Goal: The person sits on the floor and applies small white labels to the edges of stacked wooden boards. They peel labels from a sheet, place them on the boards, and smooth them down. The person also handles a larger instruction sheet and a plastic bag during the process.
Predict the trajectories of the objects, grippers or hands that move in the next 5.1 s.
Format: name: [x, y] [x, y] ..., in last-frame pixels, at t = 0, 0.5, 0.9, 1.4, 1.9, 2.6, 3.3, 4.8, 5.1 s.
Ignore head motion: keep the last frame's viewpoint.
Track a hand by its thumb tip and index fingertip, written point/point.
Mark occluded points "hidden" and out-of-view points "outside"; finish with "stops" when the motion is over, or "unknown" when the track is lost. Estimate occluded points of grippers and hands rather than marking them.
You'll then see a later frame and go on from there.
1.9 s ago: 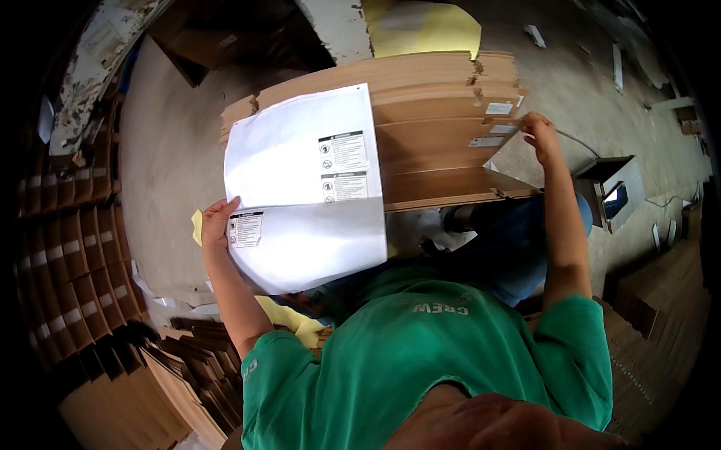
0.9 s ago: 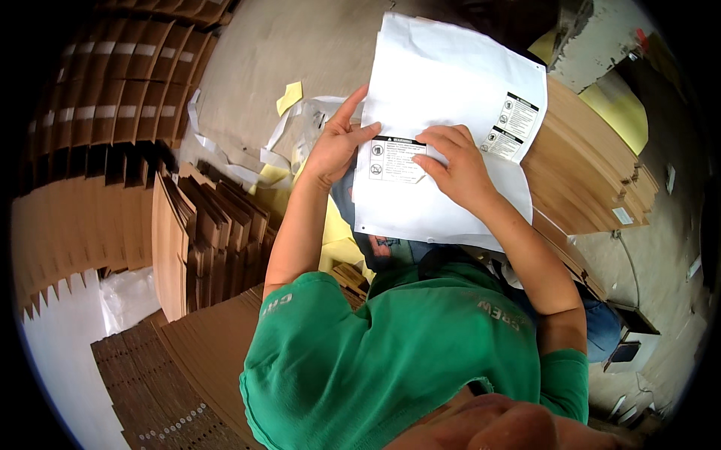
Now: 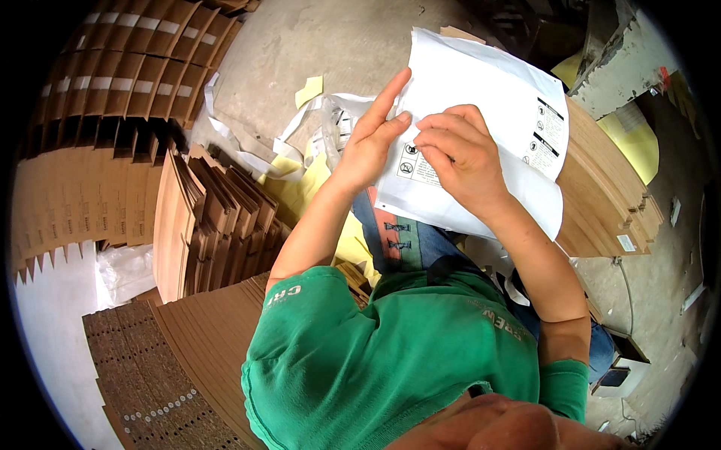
large white label backing sheet: [479, 141] [440, 140] [487, 154] [487, 154] [487, 154] [487, 154] [472, 146] [577, 109] [585, 123]
white warning label: [419, 164] [511, 146] [582, 216] [596, 257] [597, 241] [600, 235] [605, 243] hidden hidden
white warning label: [550, 118] [516, 111] [533, 138] [533, 138] hidden hidden [511, 178] hidden [632, 175]
white warning label: [541, 153] [533, 152] [528, 151] hidden hidden hidden hidden hidden [597, 175]
notched wooden board: [572, 197] [572, 197] [572, 197] [572, 197] [572, 197] [572, 197] [556, 183] [594, 269] [594, 269]
left hand: [408, 115]/[408, 75] [390, 100]/[388, 83] [574, 205]/[579, 188] [588, 246]/[586, 242] [591, 235]/[588, 234] [590, 243]/[586, 232] [452, 115]/[441, 111] [554, 5]/[571, 1] [592, 17]/[609, 10]
right hand: [429, 147]/[423, 141] [532, 139]/[535, 129] [588, 209]/[587, 202] [615, 258]/[618, 255] [598, 254]/[597, 251] [605, 245]/[602, 248] [636, 249]/[632, 247] [634, 229]/[649, 209] [642, 167]/[652, 129]

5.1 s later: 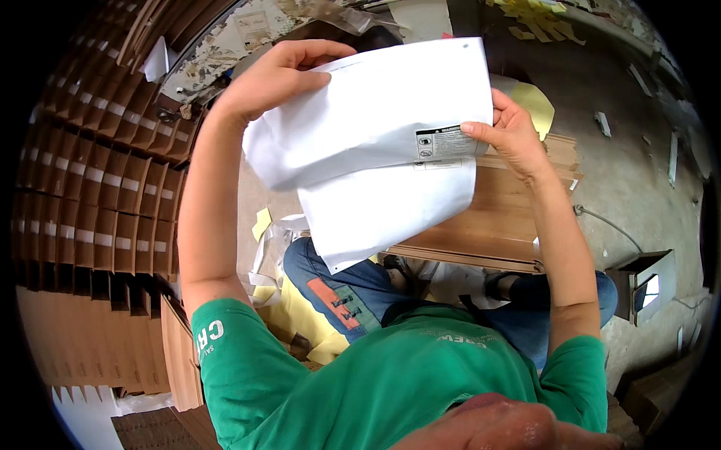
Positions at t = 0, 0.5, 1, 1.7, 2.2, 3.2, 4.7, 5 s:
large white label backing sheet: [377, 146] [444, 170] [437, 175] [440, 168] [391, 149] [425, 170] hidden hidden
white warning label: [446, 142] [466, 171] [476, 173] [471, 155] [538, 172] hidden [522, 198] [517, 197]
white warning label: [439, 165] [481, 196] hidden hidden hidden hidden [490, 215] [483, 224]
left hand: [337, 78]/[353, 54] [465, 137]/[461, 108] [468, 146]/[485, 130] [414, 122]/[424, 108] [409, 98]/[413, 85] [425, 83]/[424, 84] [490, 209]/[488, 206] [484, 209]/[485, 210]
right hand: [464, 126]/[465, 90] [477, 155]/[485, 111] [488, 165]/[491, 147] [476, 189]/[477, 183] [522, 180]/[526, 160] [468, 217]/[457, 200] [538, 205]/[540, 199] [533, 203]/[534, 198]

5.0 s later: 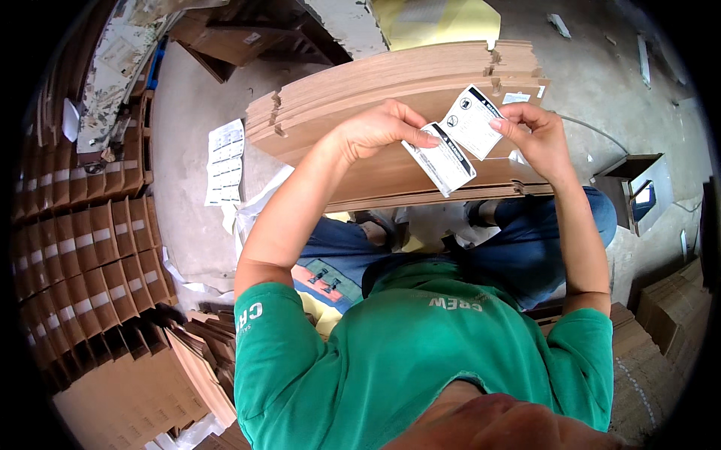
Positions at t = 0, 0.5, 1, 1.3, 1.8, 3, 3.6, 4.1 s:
white warning label: [472, 121] [462, 127] [494, 130] [505, 146] [517, 115] [509, 114] [503, 115] [512, 129]
white warning label: [439, 160] [434, 167] [402, 57] [498, 74] [498, 73] [393, 68] [347, 76] [436, 82]
notched wooden board: [389, 157] [389, 157] [389, 157] [389, 157] [389, 157] [389, 157] [418, 122] [428, 147]
left hand: [435, 143]/[438, 143] [425, 149]/[431, 148] [424, 128]/[406, 75] [489, 135]/[483, 79] [496, 119]/[495, 81] [444, 125]/[393, 86] [402, 125]/[349, 90] [436, 119]/[429, 95]
right hand: [495, 123]/[495, 116] [486, 126]/[486, 117] [508, 130]/[510, 128] [513, 141]/[514, 136] [535, 132]/[535, 124] [480, 130]/[477, 127] [538, 90]/[538, 93] [546, 115]/[543, 115]

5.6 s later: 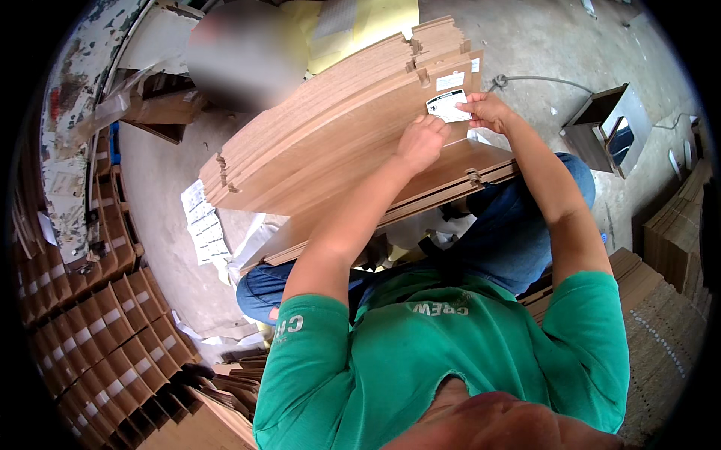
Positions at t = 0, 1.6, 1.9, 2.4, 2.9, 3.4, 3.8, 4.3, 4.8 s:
white warning label: [448, 107] [452, 99] [453, 98] [455, 100] [476, 121] hidden hidden hidden hidden
notched wooden board: [355, 144] [343, 151] [335, 155] [331, 159] [329, 198] [325, 231] stops
left hand: [444, 138]/[444, 127] [265, 207]/[262, 200] [237, 229]/[236, 222] [242, 228]/[242, 223] [220, 245]/[219, 241] [219, 302]/[221, 299] [294, 331]/[304, 332] [285, 288]/[268, 282] [286, 279]/[276, 280]
right hand: [455, 106]/[461, 107] [479, 73]/[479, 75] [475, 71]/[478, 75] [476, 64]/[481, 69] [494, 96]/[478, 82] [457, 131]/[458, 128] [380, 148]/[380, 141] [355, 182]/[359, 175] [369, 184]/[365, 180]

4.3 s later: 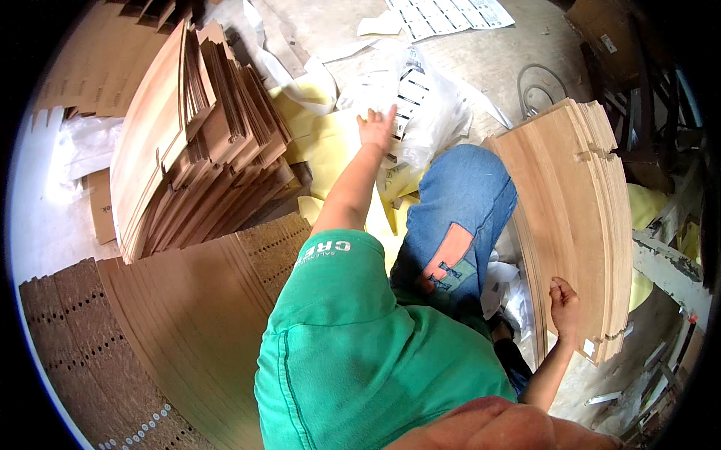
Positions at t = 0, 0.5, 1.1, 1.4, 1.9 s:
strip of warning labels: [408, 101] [402, 100] [396, 119] [617, 188] [577, 358]
left hand: [388, 134]/[392, 108] [401, 135]/[396, 118] [385, 116]/[379, 117] [564, 262]/[583, 268] [558, 354]/[571, 337]
right hand: [554, 284]/[554, 281] [546, 288]/[546, 280] [560, 283]/[560, 277] [601, 302]/[594, 271] [575, 356]/[573, 345]

